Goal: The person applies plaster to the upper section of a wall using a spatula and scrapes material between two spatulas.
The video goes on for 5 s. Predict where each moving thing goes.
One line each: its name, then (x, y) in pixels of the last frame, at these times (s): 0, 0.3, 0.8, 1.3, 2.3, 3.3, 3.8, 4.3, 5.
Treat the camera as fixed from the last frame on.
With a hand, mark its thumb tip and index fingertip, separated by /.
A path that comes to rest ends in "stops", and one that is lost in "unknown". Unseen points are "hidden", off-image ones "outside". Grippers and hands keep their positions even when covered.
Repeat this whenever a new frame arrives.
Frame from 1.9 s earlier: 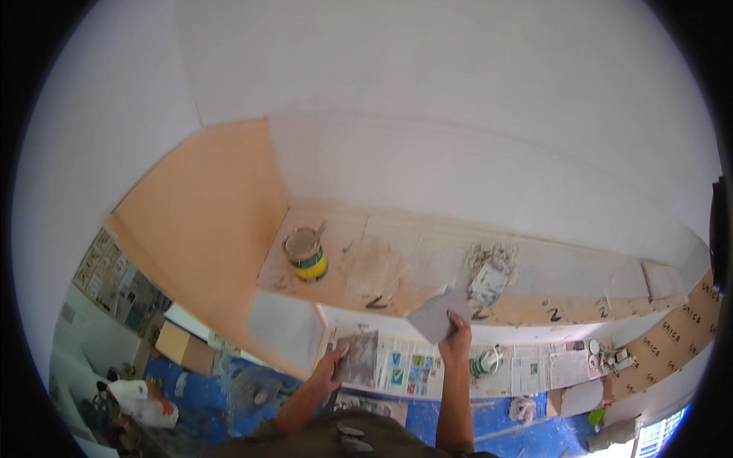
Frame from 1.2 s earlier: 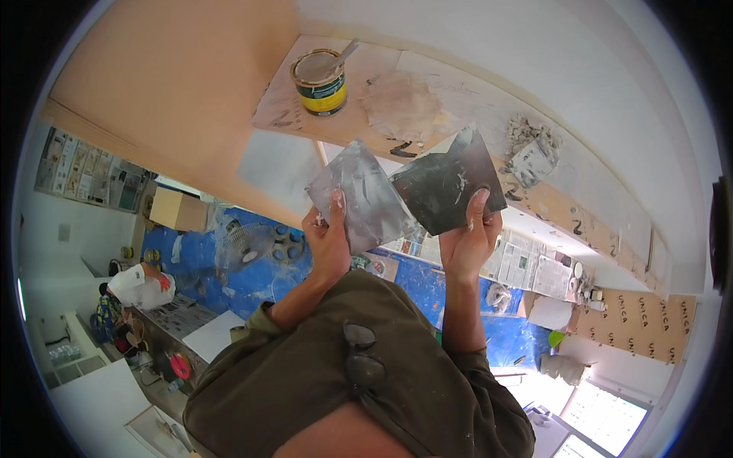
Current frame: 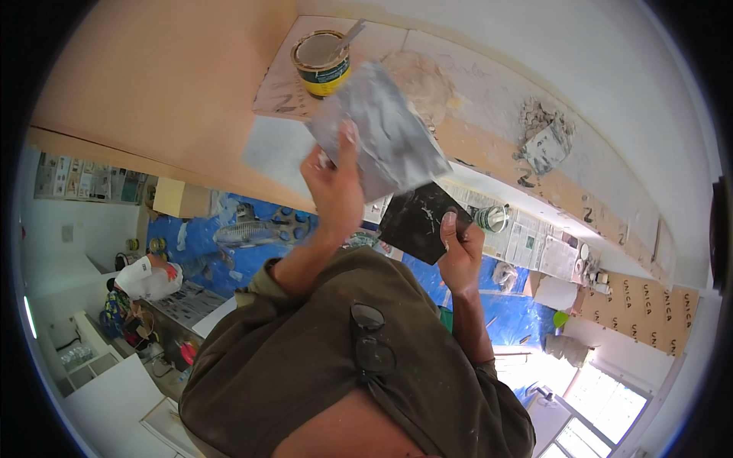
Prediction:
plaster-smeared metal spatula blade: (379, 133) (378, 169) (378, 196) (386, 192) (389, 222) (369, 220) (368, 193) (371, 164) (397, 186)
dark metal spatula blade: (424, 222) (473, 197) (462, 198) (447, 214) (445, 217) (410, 239) (402, 235) (408, 203) (475, 148)
left hand: (349, 127)/(355, 125) (362, 137)/(364, 138) (389, 159)/(379, 158) (391, 158)/(388, 167) (397, 186)/(403, 197) (377, 191)/(386, 202) (358, 168)/(369, 176) (353, 142)/(371, 146) (380, 157)/(392, 162)
right hand: (451, 211)/(444, 233) (487, 170)/(496, 157) (455, 171)/(466, 154) (440, 182)/(450, 163) (439, 195)/(449, 179) (403, 218)/(415, 202) (401, 206)/(416, 192) (406, 181)/(421, 166) (473, 119)/(488, 107)

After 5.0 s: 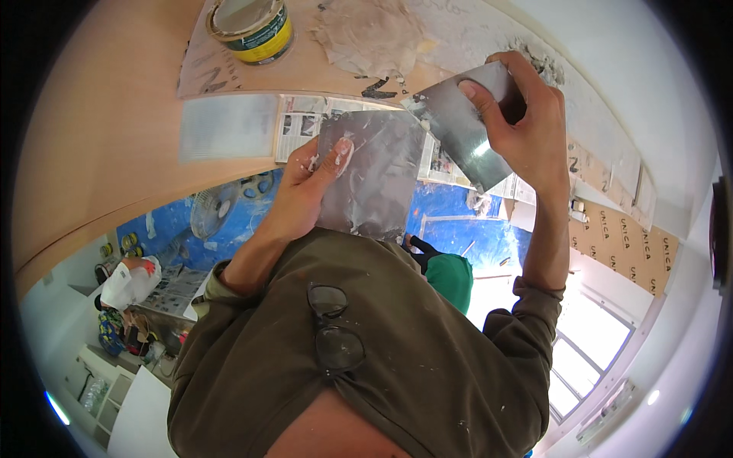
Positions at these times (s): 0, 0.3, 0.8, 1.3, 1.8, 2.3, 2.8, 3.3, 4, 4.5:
plaster-smeared metal spatula blade: (369, 174) (380, 181) (381, 179) (375, 178) (366, 171) (361, 179) (366, 186) (337, 187) (317, 173) (313, 176)
dark metal spatula blade: (468, 125) (456, 146) (446, 160) (434, 172) (446, 157) (422, 153) (430, 160) (393, 176) (402, 176) (393, 180)
left hand: (343, 141)/(359, 141) (357, 152)/(372, 151) (356, 157)/(375, 161) (349, 159)/(369, 169) (324, 150)/(343, 175) (316, 154)/(347, 143) (317, 156)/(343, 149) (276, 158)/(347, 122) (250, 170)/(319, 95) (244, 170)/(323, 97)
right hand: (468, 87)/(487, 71) (456, 111)/(475, 94) (448, 127)/(469, 114) (433, 142)/(455, 127) (443, 126)/(471, 118) (406, 129)/(446, 110) (409, 133)/(454, 114) (368, 158)/(406, 130) (390, 150)/(435, 145) (381, 157)/(428, 142)

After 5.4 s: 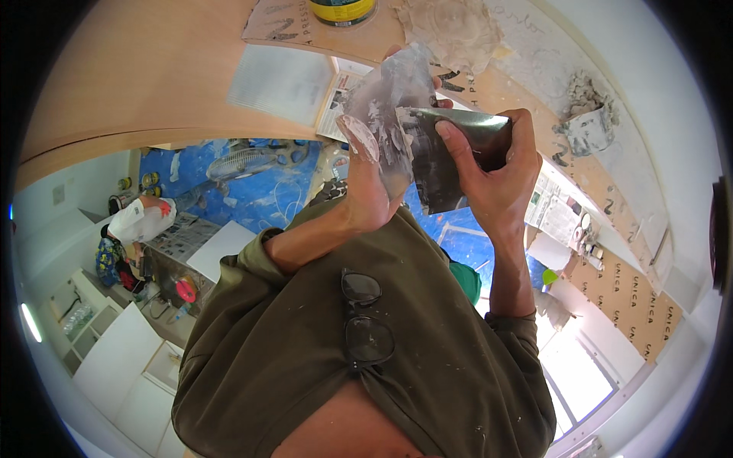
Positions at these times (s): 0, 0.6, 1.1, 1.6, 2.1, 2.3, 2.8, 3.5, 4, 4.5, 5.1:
plaster-smeared metal spatula blade: (387, 117) (381, 110) (398, 132) (404, 151) (407, 162) (400, 166) (389, 170) (386, 165) (388, 167) (400, 172) (406, 187)
dark metal spatula blade: (451, 155) (441, 151) (481, 148) (498, 155) (489, 165) (484, 167) (477, 171) (485, 176) (472, 172) (493, 172) (505, 182)
left hand: (333, 110)/(400, 54) (340, 89)/(397, 51) (319, 85)/(413, 69) (316, 138)/(380, 114) (330, 139)/(386, 104) (328, 142)/(377, 108) (313, 140)/(369, 111) (306, 134)/(346, 113) (318, 149)/(352, 108) (315, 158)/(366, 106) (342, 177)/(352, 133)
right hand: (443, 128)/(488, 123) (433, 122)/(477, 116) (478, 107)/(506, 115) (505, 117)/(530, 134) (493, 130)/(526, 145) (489, 134)/(525, 143) (475, 137)/(517, 140) (482, 145)/(518, 154) (475, 138)/(511, 151) (496, 138)/(528, 148) (510, 148)/(543, 162)

